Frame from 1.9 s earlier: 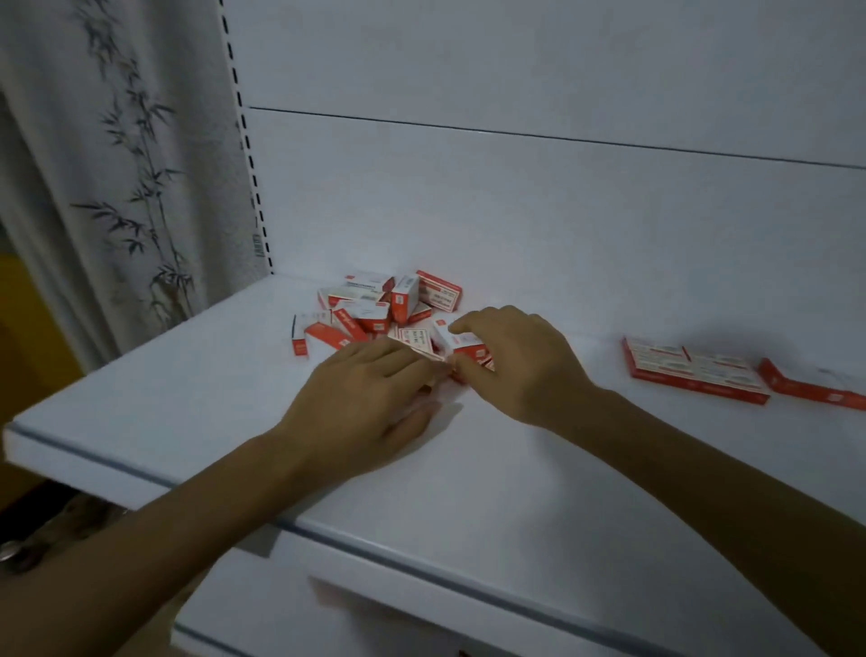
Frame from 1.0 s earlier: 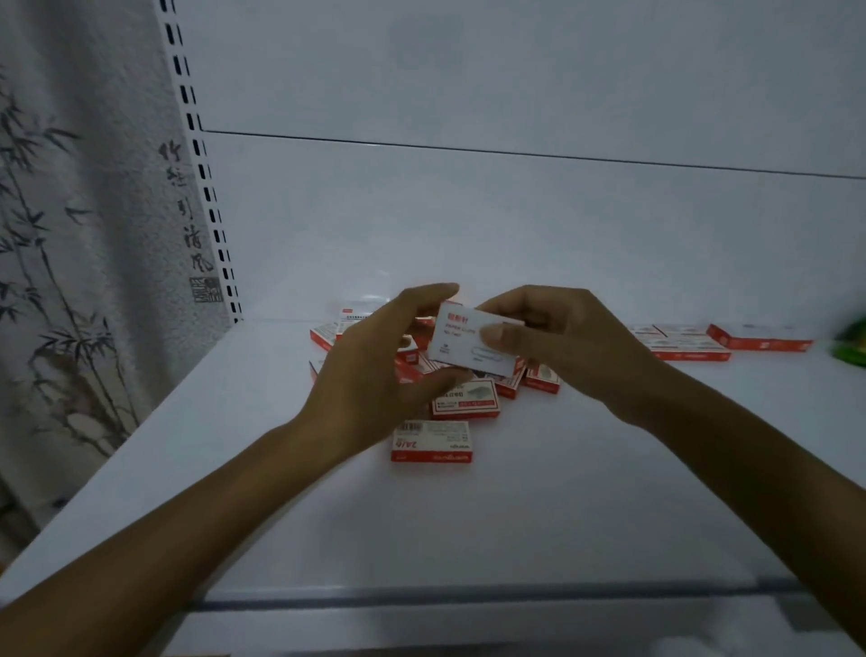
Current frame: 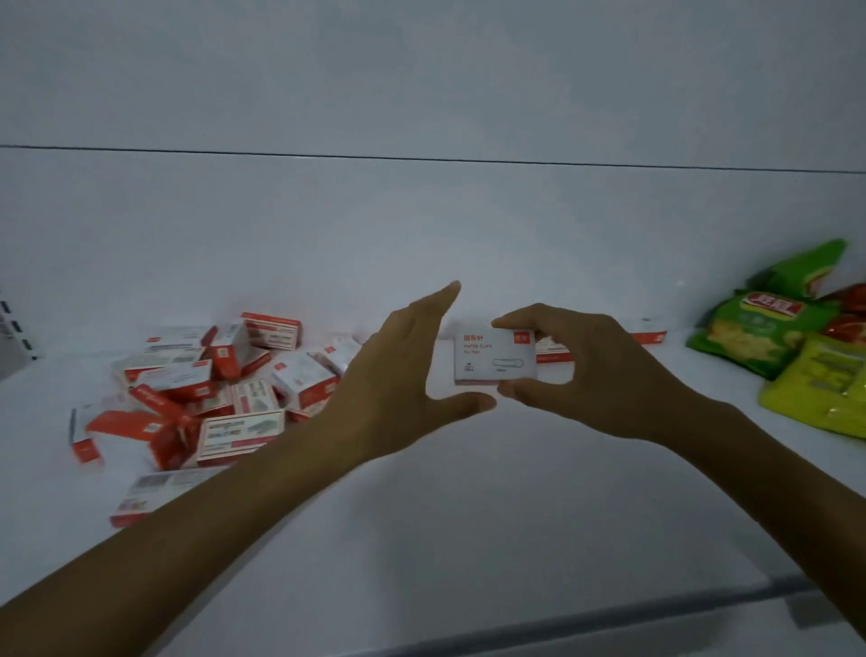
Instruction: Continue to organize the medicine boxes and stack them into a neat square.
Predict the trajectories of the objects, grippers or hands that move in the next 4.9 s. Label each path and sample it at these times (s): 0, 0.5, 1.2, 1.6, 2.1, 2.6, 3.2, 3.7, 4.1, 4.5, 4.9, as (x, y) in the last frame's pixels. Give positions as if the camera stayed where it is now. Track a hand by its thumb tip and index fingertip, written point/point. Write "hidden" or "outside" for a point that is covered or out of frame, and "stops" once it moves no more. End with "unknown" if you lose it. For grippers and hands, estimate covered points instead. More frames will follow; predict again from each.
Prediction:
white and red paper clip box: (494, 355) (672, 390) (622, 354) (619, 348) (619, 349) (628, 344) stops
flat red and white staple box: (241, 435) (241, 435) (241, 435) (241, 435) (241, 435) (241, 435) (241, 435) (241, 435) (276, 410) (447, 374) (574, 375)
left hand: (493, 395)/(459, 280) (710, 421)/(669, 330) (671, 395)/(623, 332) (652, 390)/(606, 335) (651, 390)/(607, 336) (662, 384)/(625, 319) (476, 425)/(426, 354) (274, 483)/(230, 397) (270, 455)/(236, 374) (432, 391)/(403, 335) (572, 388)/(545, 333)
right hand: (496, 384)/(493, 322) (684, 397)/(662, 351) (643, 362)/(619, 337) (636, 359)/(616, 330) (631, 360)/(614, 331) (643, 348)/(629, 305) (438, 394)/(414, 344) (254, 458)/(225, 402) (271, 433)/(257, 387) (449, 400)/(431, 344) (579, 397)/(563, 348)

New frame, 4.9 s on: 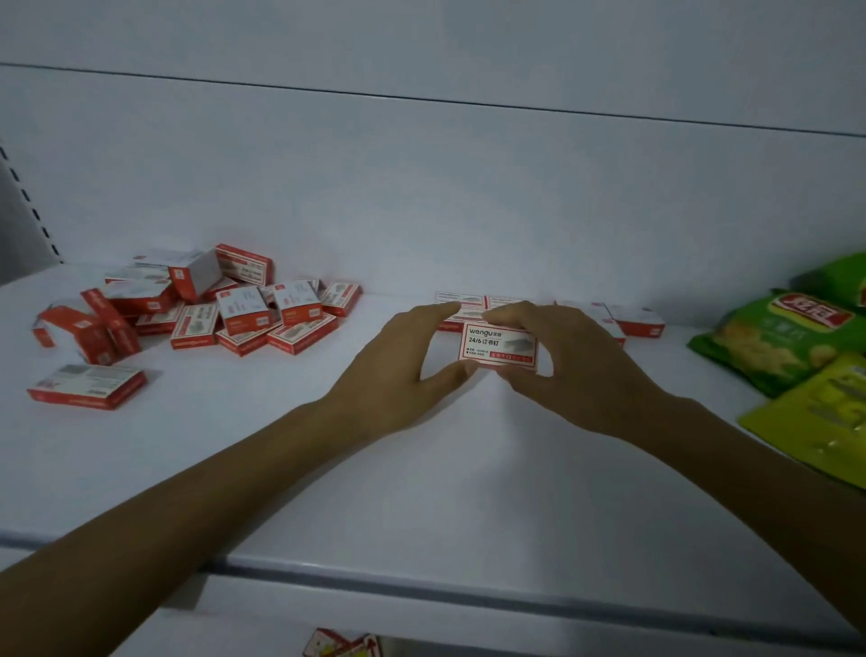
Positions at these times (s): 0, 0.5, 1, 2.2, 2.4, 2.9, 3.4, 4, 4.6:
flat red and white staple box: (499, 347) (545, 327) (521, 362) (515, 338) (520, 339) (510, 344) (516, 340) stops
left hand: (478, 356)/(470, 295) (527, 320)/(539, 310) (495, 342)/(488, 306) (491, 355)/(479, 316) (493, 344)/(476, 304) (495, 348)/(468, 305) (494, 346)/(470, 305) (488, 343)/(469, 308) (494, 336)/(465, 284)
right hand: (494, 370)/(489, 315) (551, 356)/(542, 296) (528, 359)/(520, 321) (514, 364)/(509, 326) (512, 346)/(513, 305) (484, 329)/(511, 330) (500, 346)/(505, 300) (511, 345)/(510, 319) (502, 340)/(504, 298)

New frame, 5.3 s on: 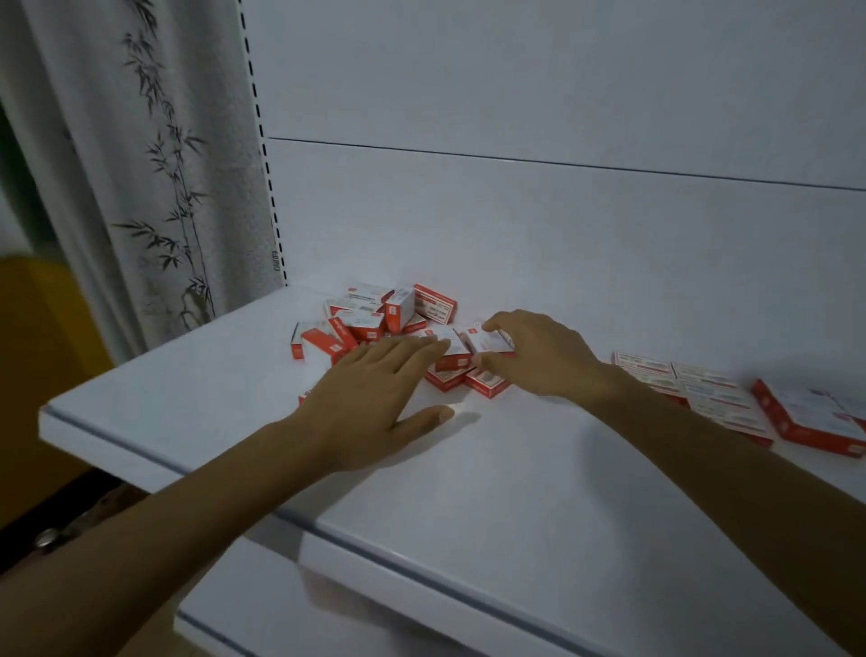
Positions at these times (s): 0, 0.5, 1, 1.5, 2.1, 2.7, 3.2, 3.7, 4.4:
white and red paper clip box: (490, 343) (492, 335) (493, 329) (488, 351) (551, 375) outside outside outside outside
left hand: (455, 405)/(452, 337) (434, 376)/(441, 319) (483, 342)/(502, 337) (456, 342)/(476, 320) (526, 350)/(568, 326) (855, 410)/(851, 365) outside outside outside/(858, 468)
right hand: (474, 353)/(481, 322) (480, 342)/(497, 312) (470, 361)/(494, 331) (455, 403)/(513, 337) (567, 382)/(574, 357) outside outside outside outside

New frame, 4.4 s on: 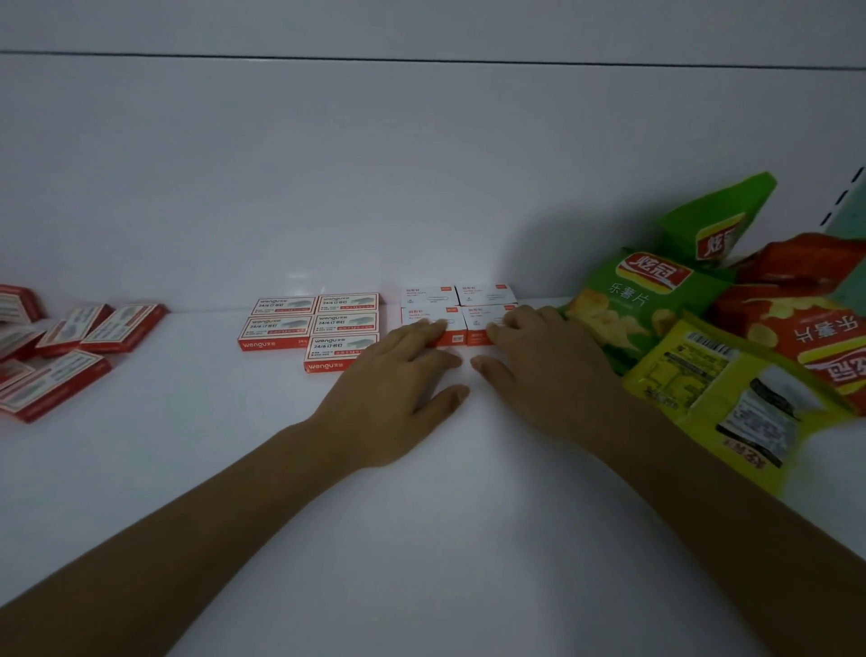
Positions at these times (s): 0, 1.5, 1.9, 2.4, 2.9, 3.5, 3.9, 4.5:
white and red paper clip box: hidden outside outside outside outside (441, 362) (446, 365) (438, 363)
left hand: (464, 389)/(458, 357) outside outside outside outside (396, 354)/(404, 314) (430, 393)/(414, 326) (427, 393)/(421, 353)
right hand: (470, 347)/(485, 323) outside outside outside outside (430, 400)/(443, 323) (435, 392)/(442, 329) (453, 368)/(453, 357)

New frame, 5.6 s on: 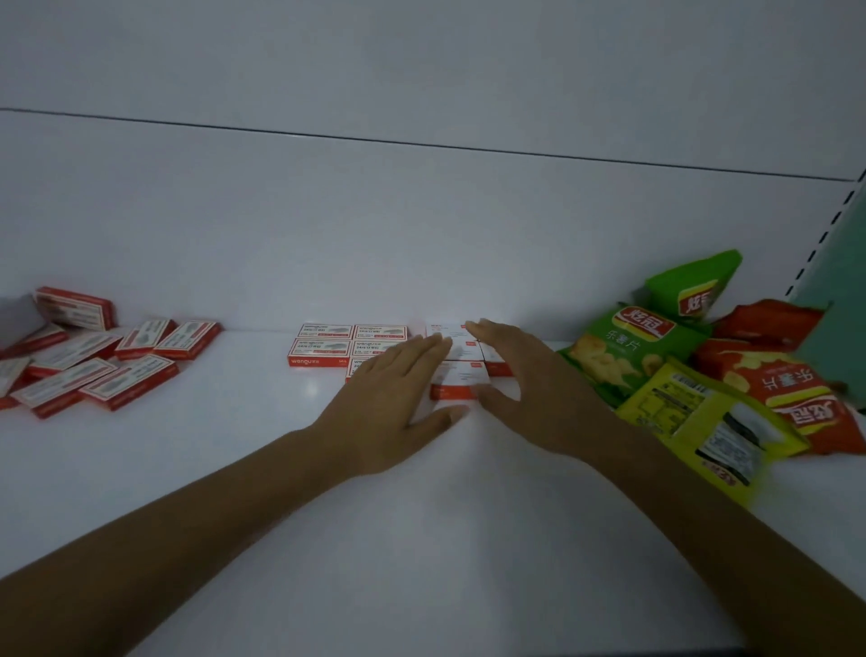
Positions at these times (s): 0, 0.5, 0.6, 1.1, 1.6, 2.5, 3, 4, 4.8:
flat red and white staple box: hidden outside outside outside outside (209, 358) (370, 371) (309, 380) (316, 369)
left hand: (467, 405)/(450, 336) (177, 430)/(187, 356) (75, 451)/(94, 383) outside outside (228, 395)/(213, 351) (343, 425)/(340, 356) (312, 391)/(316, 358) (312, 380)/(320, 347)
right hand: (470, 383)/(468, 318) (216, 386)/(199, 312) (106, 406)/(86, 329) outside outside (225, 370)/(220, 361) (371, 377)/(359, 365) (369, 390)/(377, 351) (360, 412)/(376, 388)

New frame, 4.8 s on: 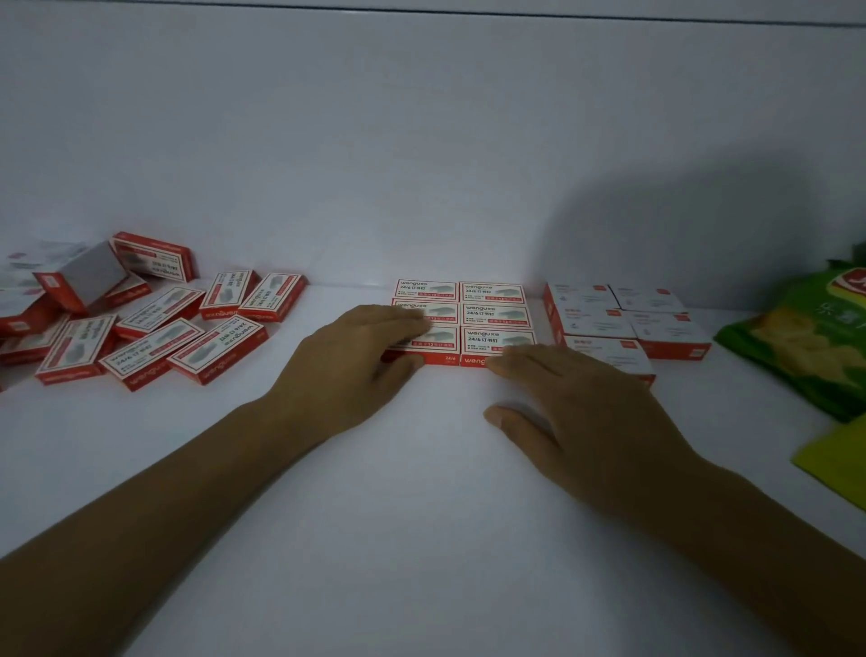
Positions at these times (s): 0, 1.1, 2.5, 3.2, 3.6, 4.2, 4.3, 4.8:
white and red paper clip box: outside outside outside (90, 345) (474, 403) (722, 399) (708, 386) (682, 368)
left hand: (420, 356)/(424, 313) (322, 426)/(332, 313) outside outside/(52, 310) (466, 470)/(472, 356) (684, 449)/(660, 348) (672, 444)/(652, 351) (681, 451)/(652, 359)
right hand: (491, 407)/(500, 372) (387, 425)/(396, 329) outside (65, 402)/(57, 327) (467, 479)/(474, 350) (739, 419)/(735, 349) (721, 402)/(717, 339) (680, 380)/(695, 321)

